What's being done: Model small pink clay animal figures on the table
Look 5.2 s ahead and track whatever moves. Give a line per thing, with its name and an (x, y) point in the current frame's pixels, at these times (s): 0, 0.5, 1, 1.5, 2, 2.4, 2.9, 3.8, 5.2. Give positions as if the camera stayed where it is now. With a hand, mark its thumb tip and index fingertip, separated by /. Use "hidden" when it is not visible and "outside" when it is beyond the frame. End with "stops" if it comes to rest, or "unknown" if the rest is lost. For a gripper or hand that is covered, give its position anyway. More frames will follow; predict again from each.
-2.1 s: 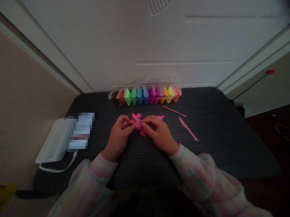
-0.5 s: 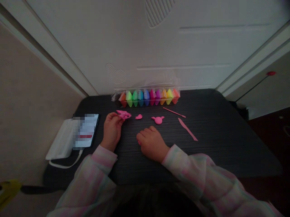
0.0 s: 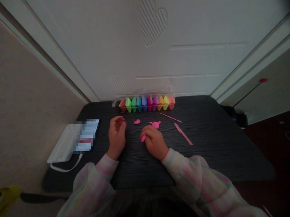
larger pink clay lump: (144, 138) (146, 127) (132, 126) (137, 130) (143, 133) (136, 128) (132, 126) (125, 123) (50, 94)
left hand: (125, 122)/(123, 117) (150, 127)/(153, 125) (129, 114)/(135, 127) (154, 133)/(154, 137) (149, 127)/(152, 126) (138, 118)/(141, 129) (137, 119)/(136, 116) (123, 110)/(126, 125) (71, 68)/(74, 93)
right hand: (148, 135)/(142, 141) (161, 124)/(157, 125) (173, 119)/(169, 118) (174, 118)/(169, 117) (151, 138)/(146, 137) (155, 133)/(150, 131) (155, 130)/(151, 129) (156, 128)/(152, 127) (142, 119)/(141, 105)

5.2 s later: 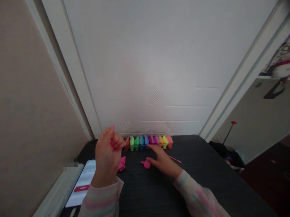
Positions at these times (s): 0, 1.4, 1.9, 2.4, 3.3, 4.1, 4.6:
larger pink clay lump: (113, 146) (151, 155) (155, 156) (159, 153) (152, 154) (138, 149) (122, 148)
left hand: (115, 126)/(113, 141) (138, 143)/(145, 126) unknown
right hand: (148, 160)/(147, 145) (160, 140)/(150, 127) (155, 137)/(152, 125) unknown

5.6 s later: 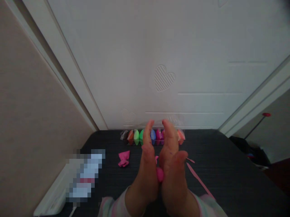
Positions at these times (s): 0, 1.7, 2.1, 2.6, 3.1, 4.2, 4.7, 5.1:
larger pink clay lump: (159, 174) hidden (145, 156) (155, 162) (160, 165) (148, 144) (137, 139) (130, 139)
left hand: (146, 148)/(156, 124) (177, 168)/(178, 133) (139, 132)/(142, 147) (149, 136)/(149, 160) (155, 139)/(158, 163) (160, 148)/(154, 125) (152, 139)/(145, 141) (103, 127)/(131, 121)
right hand: (185, 152)/(170, 123) (198, 141)/(182, 119) (204, 139)/(193, 125) (202, 150)/(186, 130) (219, 163)/(190, 129) (150, 156)/(141, 138) (156, 163)/(149, 132) (138, 178)/(148, 127)

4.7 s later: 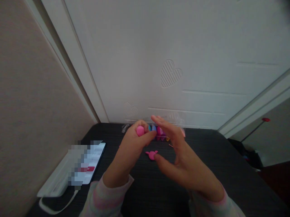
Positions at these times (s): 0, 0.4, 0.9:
left hand: (156, 132)/(148, 134) (110, 116)/(136, 113) (105, 118)/(134, 109)
right hand: (158, 154)/(155, 124) (140, 166)/(154, 119) (132, 192)/(149, 123)

